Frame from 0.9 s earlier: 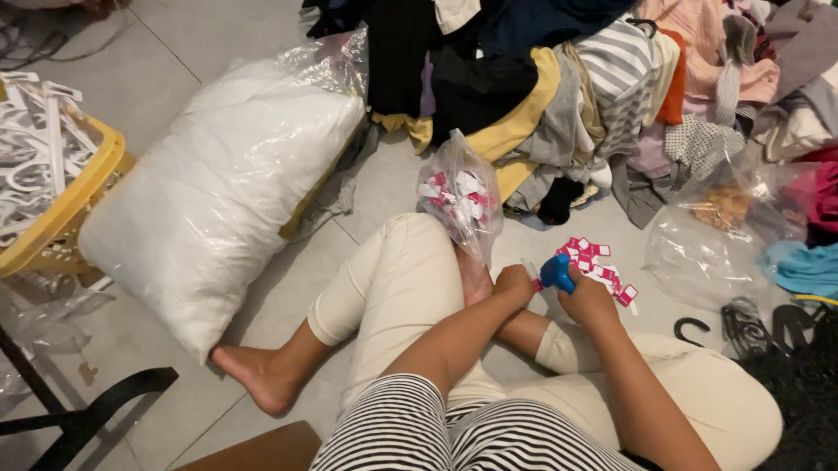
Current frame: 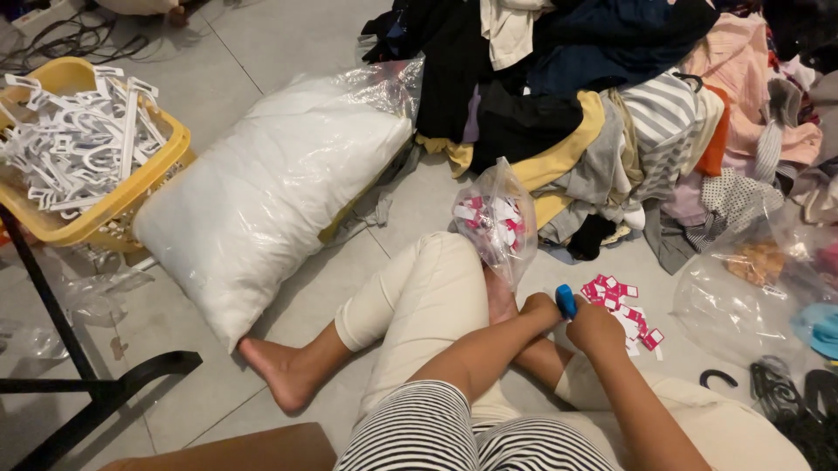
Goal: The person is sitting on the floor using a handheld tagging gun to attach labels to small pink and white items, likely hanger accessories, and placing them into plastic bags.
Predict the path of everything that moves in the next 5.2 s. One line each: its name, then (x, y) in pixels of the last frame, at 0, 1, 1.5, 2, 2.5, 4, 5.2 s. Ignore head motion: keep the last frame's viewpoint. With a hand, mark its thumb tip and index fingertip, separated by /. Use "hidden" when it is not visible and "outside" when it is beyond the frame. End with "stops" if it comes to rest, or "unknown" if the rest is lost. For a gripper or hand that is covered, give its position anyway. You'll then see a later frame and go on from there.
blue tagging gun: (566, 301) (597, 305) (593, 306) (588, 305) (588, 305) (584, 312) (625, 295)
small pink and white tag: hidden (569, 302) (565, 303) (560, 306) (560, 303) (557, 302) (577, 248)
left hand: (560, 317)/(547, 313) (568, 308)/(572, 315) (567, 307)/(566, 305) (565, 311)/(559, 313) (560, 304)/(558, 314) (561, 293)/(555, 308) (573, 240)/(590, 251)
right hand: (571, 326)/(577, 299) (592, 326)/(611, 309) (590, 324)/(607, 308) (584, 328)/(597, 312) (585, 330)/(595, 312) (580, 334)/(589, 324) (600, 309)/(611, 312)

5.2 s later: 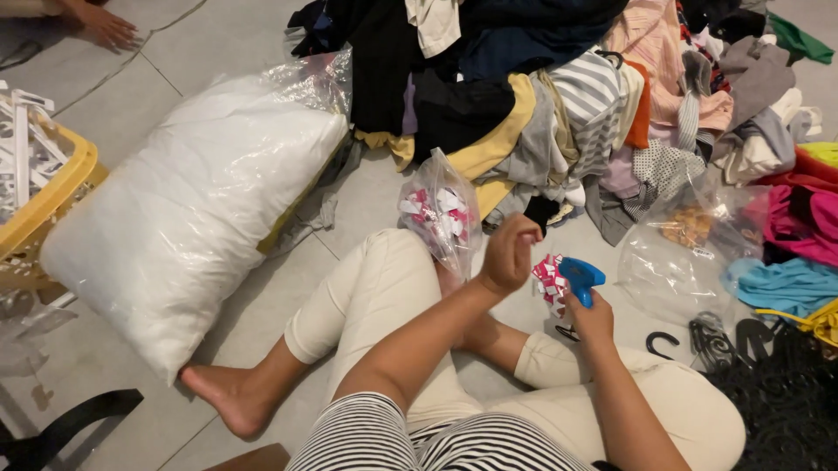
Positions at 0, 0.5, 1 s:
small pink and white tag: (529, 238) (458, 199) hidden
left hand: (524, 231)/(542, 240) (460, 199)/(461, 204) (495, 191)/(441, 162)

